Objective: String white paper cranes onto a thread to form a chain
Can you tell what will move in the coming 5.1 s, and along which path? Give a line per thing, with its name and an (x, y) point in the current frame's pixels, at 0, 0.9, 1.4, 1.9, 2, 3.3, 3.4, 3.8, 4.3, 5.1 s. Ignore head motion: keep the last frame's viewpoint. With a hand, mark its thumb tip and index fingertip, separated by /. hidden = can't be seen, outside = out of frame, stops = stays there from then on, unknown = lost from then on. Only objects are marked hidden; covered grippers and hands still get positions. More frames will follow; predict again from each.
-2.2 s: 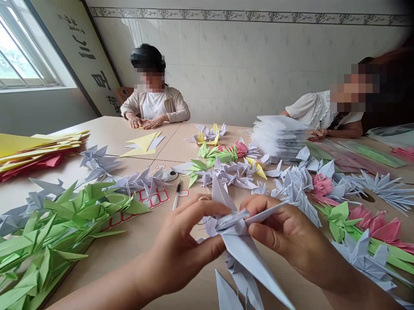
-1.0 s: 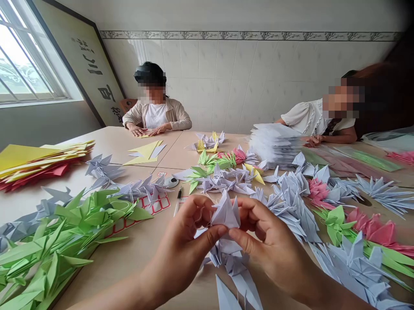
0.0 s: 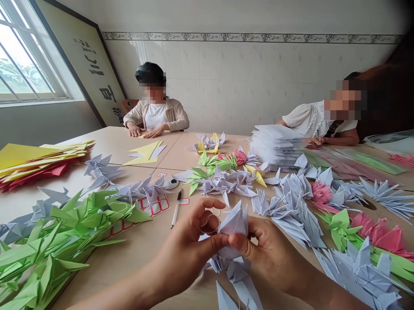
string of white paper cranes: (234, 241) (235, 240) (237, 243) (242, 236) (242, 236) (233, 217) (233, 216) (235, 219) (239, 223) (240, 223)
left hand: (237, 231)/(226, 211) (185, 181)/(183, 170) (173, 171)/(170, 166) (224, 240)/(211, 222) (226, 243)/(211, 229) (210, 212)/(217, 219) (211, 210)/(218, 216) (218, 216)/(224, 221) (220, 231)/(224, 218) (227, 220)/(224, 215)
right hand: (226, 229)/(224, 246) (234, 222)/(241, 241) (242, 212)/(258, 231) (245, 202)/(244, 216) (245, 203)/(243, 215) (252, 199)/(245, 186) (252, 200)/(246, 184) (244, 211)/(246, 182) (250, 204)/(256, 177) (248, 228)/(254, 188)

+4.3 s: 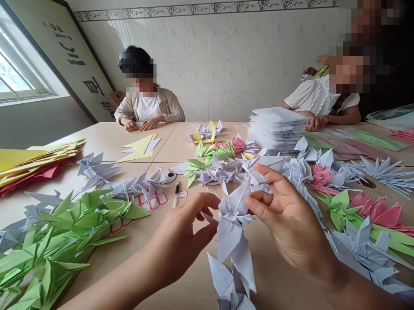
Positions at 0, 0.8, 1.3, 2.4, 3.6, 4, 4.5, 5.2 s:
string of white paper cranes: (236, 215) (236, 217) (237, 222) (236, 213) (224, 231) (229, 231) (248, 220) (246, 208)
left hand: (217, 224)/(221, 211) (222, 215)/(219, 210) (235, 232)/(222, 213) (206, 200)/(201, 199) (212, 200)/(217, 215) (229, 217)/(227, 223) (242, 258)/(232, 217) (211, 210)/(216, 215)
right hand: (247, 195)/(253, 166) (245, 221)/(250, 179) (237, 225)/(244, 182) (261, 206)/(283, 180) (225, 220)/(219, 210) (226, 221)/(222, 223) (248, 194)/(245, 201) (258, 184)/(253, 186)

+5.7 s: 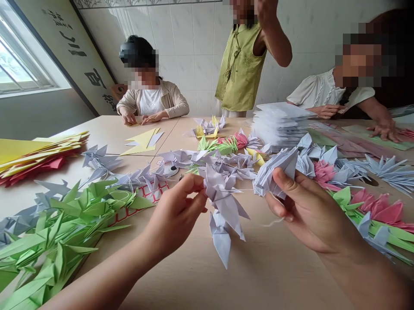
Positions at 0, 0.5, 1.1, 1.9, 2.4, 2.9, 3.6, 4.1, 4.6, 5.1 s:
string of white paper cranes: (246, 188) (246, 198) (242, 201) (241, 202) (242, 214) (240, 225) (247, 220) (248, 220) (252, 218) (252, 194)
left hand: (207, 190)/(210, 195) (223, 209)/(225, 194) (217, 197)/(216, 191) (218, 196)/(215, 185) (223, 207)/(224, 201) (235, 217)/(229, 216) (251, 233)/(239, 231) (247, 232)/(238, 230) (240, 220)/(235, 205) (212, 201)/(219, 202)
right hand: (273, 169)/(272, 183) (258, 185)/(248, 192) (256, 197)/(250, 210) (261, 192)/(254, 200) (254, 223)/(249, 227) (238, 229)/(229, 212) (238, 222)/(238, 243) (238, 217)/(249, 236) (251, 189)/(257, 214) (257, 183)/(247, 202)

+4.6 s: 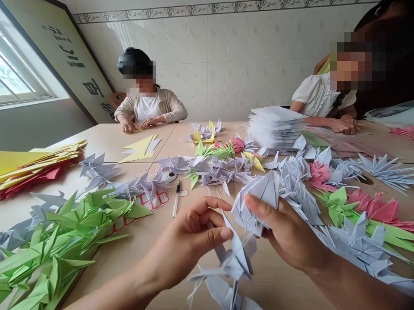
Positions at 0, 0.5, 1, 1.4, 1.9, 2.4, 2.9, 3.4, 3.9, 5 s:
string of white paper cranes: (247, 224) (247, 199) (238, 200) (239, 201) (232, 201) (230, 205) (230, 205) (230, 204) (235, 200) (234, 208)
left hand: (235, 226)/(231, 211) (208, 208)/(215, 208) (206, 198)/(212, 190) (230, 229)/(228, 201) (223, 207)/(214, 207) (225, 212)/(214, 212) (225, 214)/(212, 209) (225, 218)/(216, 192) (223, 210)/(223, 205) (221, 206)/(228, 208)
right hand: (245, 194)/(253, 219) (251, 188)/(243, 208) (256, 176)/(252, 203) (257, 175)/(251, 202) (252, 180)/(247, 207) (252, 182)/(246, 209) (248, 185)/(246, 214) (248, 185)/(243, 212) (250, 188)/(246, 207) (228, 213)/(228, 194)

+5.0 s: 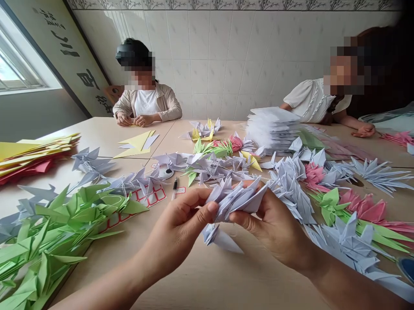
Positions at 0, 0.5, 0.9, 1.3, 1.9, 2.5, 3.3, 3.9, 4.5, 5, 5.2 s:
string of white paper cranes: (233, 205) (230, 204) (226, 211) (229, 212) (240, 229) (238, 247) (234, 241) (234, 228) (222, 204) (224, 198) (225, 198)
left hand: (220, 203)/(227, 205) (217, 199)/(222, 206) (218, 204)/(226, 212) (233, 227)/(227, 216) (246, 251)/(230, 245) (257, 265)/(229, 279) (252, 251)/(226, 266) (245, 246)/(229, 256) (229, 213)/(235, 224) (214, 197)/(228, 197) (211, 193)/(225, 197)
right hand: (227, 210)/(226, 192) (229, 212)/(231, 200) (227, 220)/(234, 210) (227, 221)/(225, 203) (227, 234)/(234, 248) (232, 224)/(241, 256) (229, 225)/(240, 249) (231, 207)/(239, 236) (229, 198)/(226, 200) (231, 198)/(231, 195) (230, 203)/(233, 206)

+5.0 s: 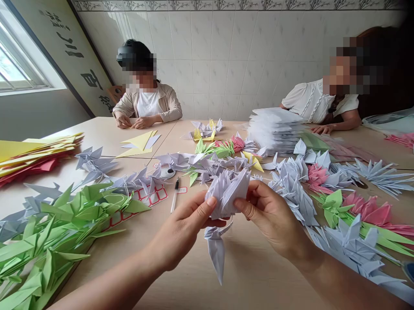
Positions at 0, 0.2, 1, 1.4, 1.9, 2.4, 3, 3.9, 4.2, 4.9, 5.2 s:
string of white paper cranes: (226, 198) (227, 198) (235, 197) (243, 188) (246, 189) (246, 186) (242, 185) (242, 183) (238, 208) (239, 189) (242, 185)
left hand: (216, 197)/(230, 197) (213, 194)/(227, 197) (223, 204)/(220, 194) (213, 228)/(223, 194) (223, 235)/(239, 214) (231, 220)/(230, 217) (217, 201)/(212, 194) (199, 182)/(196, 174) (201, 189)/(201, 178) (195, 181)/(193, 178) (192, 180)/(190, 176)
right hand: (233, 199)/(233, 196) (232, 204)/(235, 206) (235, 197)/(222, 192) (253, 179)/(248, 176) (254, 177)/(246, 178) (258, 171)/(250, 169) (263, 169)/(252, 165) (262, 176)/(250, 180) (250, 223)/(239, 214) (260, 184)/(248, 181) (267, 174)/(259, 168)

